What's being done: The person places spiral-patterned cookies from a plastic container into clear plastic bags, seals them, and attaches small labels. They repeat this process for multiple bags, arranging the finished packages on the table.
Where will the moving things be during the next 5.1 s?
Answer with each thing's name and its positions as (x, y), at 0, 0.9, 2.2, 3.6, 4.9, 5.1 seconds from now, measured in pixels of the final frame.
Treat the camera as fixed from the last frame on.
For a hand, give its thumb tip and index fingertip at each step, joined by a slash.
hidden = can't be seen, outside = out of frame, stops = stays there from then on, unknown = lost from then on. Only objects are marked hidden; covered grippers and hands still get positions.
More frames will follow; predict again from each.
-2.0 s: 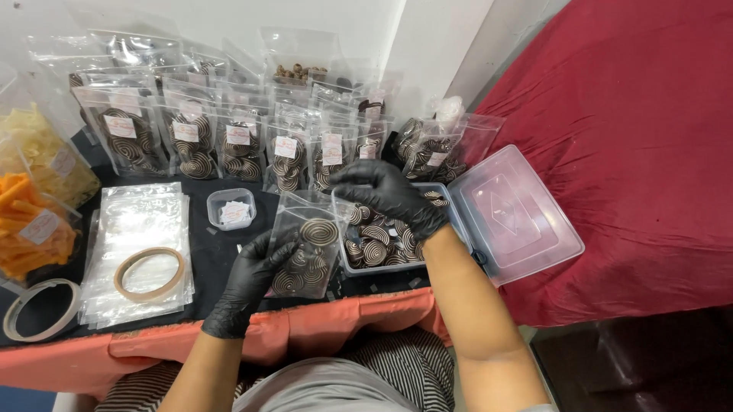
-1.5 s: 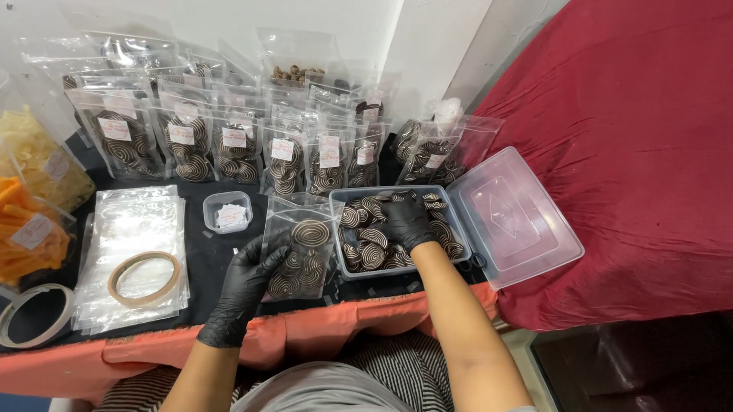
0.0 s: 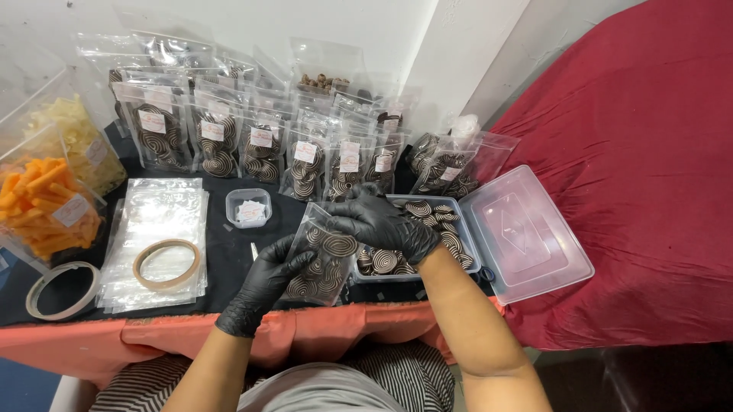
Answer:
clear zip bag of spiral cookies: (317, 257) (318, 262) (321, 252) (335, 258) (325, 265) (323, 276)
spiral cookie: hidden hidden hidden (357, 218) (341, 253) (348, 263)
left hand: (318, 254)/(317, 238) (328, 263)/(323, 244) (327, 252)/(320, 235) (335, 269)/(329, 233) (334, 259)/(329, 246) (337, 262)/(328, 255)
right hand: (328, 223)/(313, 215) (314, 237)/(315, 232) (405, 247)/(405, 241) (359, 216)/(357, 203) (344, 261)/(336, 234) (330, 260)/(330, 245)

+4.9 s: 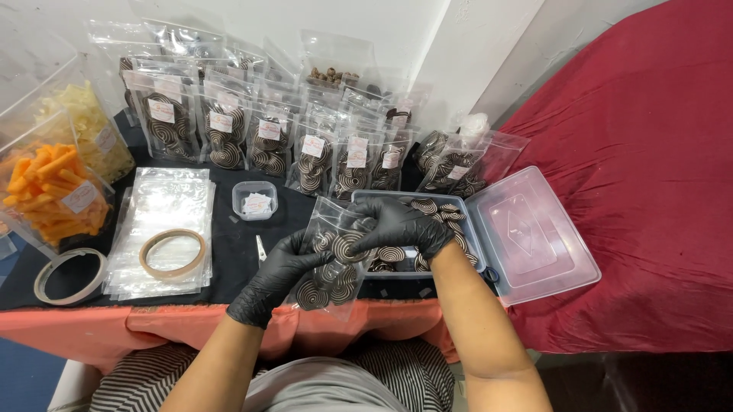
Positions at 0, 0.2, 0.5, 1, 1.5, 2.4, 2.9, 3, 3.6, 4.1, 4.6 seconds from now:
clear zip bag of spiral cookies: (331, 259) (329, 269) (330, 267) (323, 267) (319, 261) (322, 259) (324, 254) (322, 251) (309, 233) (302, 232) (299, 234)
spiral cookie: (348, 247) (354, 258) (355, 254) (341, 246) (338, 248) (341, 245) (345, 239) (342, 235) (326, 217) (320, 215) (316, 218)
left hand: (341, 254)/(336, 240) (344, 257)/(335, 249) (340, 250)/(332, 248) (326, 231)/(317, 233) (327, 225)/(320, 216) (313, 215)/(309, 209) (320, 214)/(315, 206) (321, 215)/(315, 206) (306, 202)/(302, 191) (299, 202)/(293, 193) (298, 203)/(290, 199)
right hand: (351, 255)/(344, 228) (336, 254)/(337, 239) (340, 244)/(340, 233) (336, 230)/(338, 219) (332, 233)/(332, 222) (333, 228)/(333, 221) (324, 222)/(324, 215) (322, 220)/(324, 212) (308, 204)/(310, 199) (314, 205)/(316, 198) (323, 206)/(325, 198)

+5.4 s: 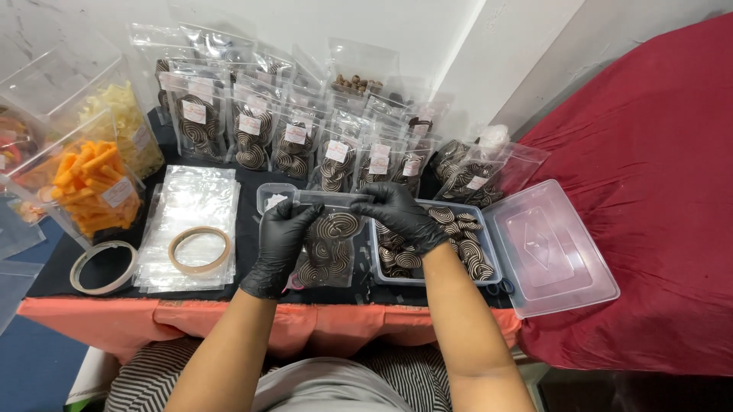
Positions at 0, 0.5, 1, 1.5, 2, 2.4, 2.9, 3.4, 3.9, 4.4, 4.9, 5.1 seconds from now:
spiral cookie: (342, 223) (346, 227) hidden hidden hidden hidden hidden (342, 239) stops
small white paper label: hidden hidden hidden hidden hidden (275, 198) (295, 229) (254, 213) (261, 247) (270, 262) (251, 265) (251, 265)
left hand: (324, 207)/(315, 202) (327, 268)/(303, 231) (325, 262)/(311, 240) (300, 238)/(297, 234) (296, 239)/(295, 234) (294, 240)/(293, 236) (290, 239)/(286, 233) (246, 218)/(242, 215) (251, 250)/(248, 241) (258, 263)/(260, 248) (209, 259)/(207, 245) (209, 272)/(208, 253)
right hand: (345, 211)/(345, 202) (351, 217)/(357, 188) (334, 261)/(330, 238) (288, 205)/(286, 196) (280, 212)/(278, 196) (279, 194)/(277, 190) (302, 225)/(303, 217) (280, 280)/(282, 268) (280, 273)/(294, 271) (276, 258)/(279, 247) (271, 253)/(272, 248) (262, 246)/(266, 240)

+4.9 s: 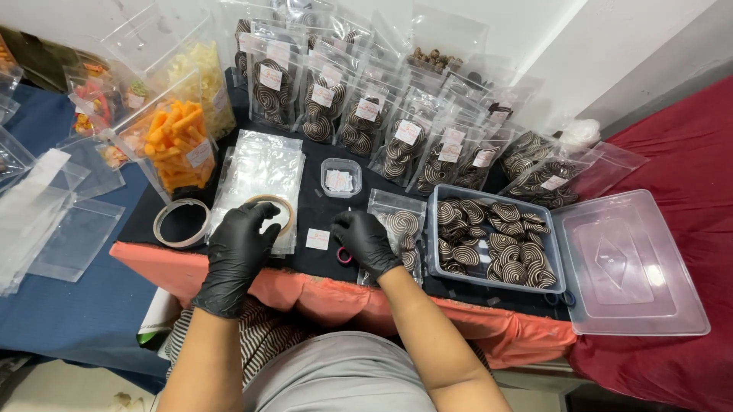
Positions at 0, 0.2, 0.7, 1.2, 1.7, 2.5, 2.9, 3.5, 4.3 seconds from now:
clear tape roll with brown core: (266, 217) (268, 217) (265, 216) (260, 218) (240, 217) (245, 217) (244, 215) hidden hidden
left hand: (277, 227)/(276, 212) (275, 239)/(276, 221) (274, 237)/(272, 229) (278, 213)/(279, 205) (275, 228)/(277, 210) (301, 223)/(296, 209) (307, 219)/(297, 208) (303, 226)/(289, 219) (308, 251)/(296, 228)
right hand: (332, 227)/(332, 222) (325, 219)/(328, 214) (320, 213)/(322, 210) (329, 224)/(330, 226) (333, 237)/(339, 240) (332, 236)/(341, 238) (333, 235)/(340, 239) (316, 249)/(313, 243) (359, 239)/(354, 231)

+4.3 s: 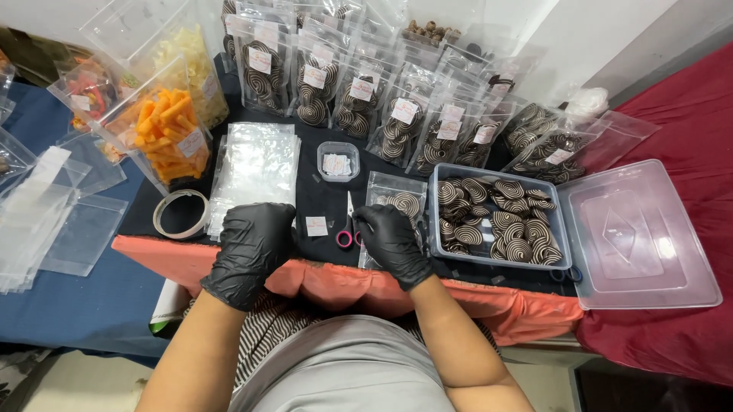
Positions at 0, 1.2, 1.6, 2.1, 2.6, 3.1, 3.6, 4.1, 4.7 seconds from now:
small pink-handled scissors: (349, 225) (335, 240) (311, 251) (307, 247) (309, 246) (313, 243) (315, 243) (311, 247) (314, 258)
left hand: (307, 238)/(293, 215) (299, 226)/(281, 226) (299, 226)/(280, 224) (299, 232)/(274, 228) (301, 233)/(274, 225) (301, 238)/(271, 227) (278, 222)/(269, 219) (280, 223)/(268, 224) (322, 222)/(304, 193)
right hand: (358, 224)/(352, 216) (337, 259)/(333, 241) (315, 253)/(303, 274) (306, 249)/(303, 268) (308, 254)/(308, 265) (307, 249)/(307, 263) (309, 246)/(309, 262) (305, 257)/(305, 270) (304, 268)/(311, 281)

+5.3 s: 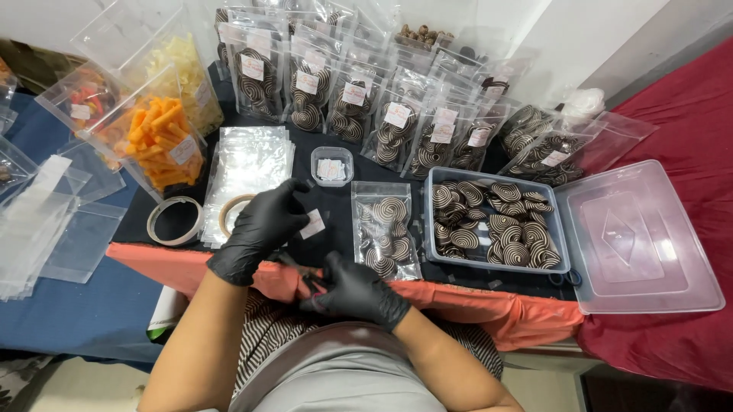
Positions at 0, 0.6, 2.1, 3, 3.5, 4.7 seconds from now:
clear zip bag of spiral cookies: (385, 230) (385, 230) (395, 224) (393, 224) (394, 222) (398, 219)
spiral cookie: (391, 211) (391, 211) (410, 202) (409, 206) (410, 204) (413, 197)
small white paper label: (312, 224) (317, 226) (406, 215) (399, 216) (401, 213) (402, 204)
small pink-handled scissors: (307, 276) (325, 234) stops
left hand: (307, 222)/(307, 193) (310, 224)/(306, 192) (395, 233)/(381, 200) (404, 223)/(393, 217) (404, 222)/(390, 217) (388, 194)/(388, 208)
right hand: (313, 308)/(327, 276) (326, 227)/(330, 218) (419, 215)/(421, 208) (409, 228)/(417, 230) (413, 222)/(426, 221) (420, 196)/(428, 198)

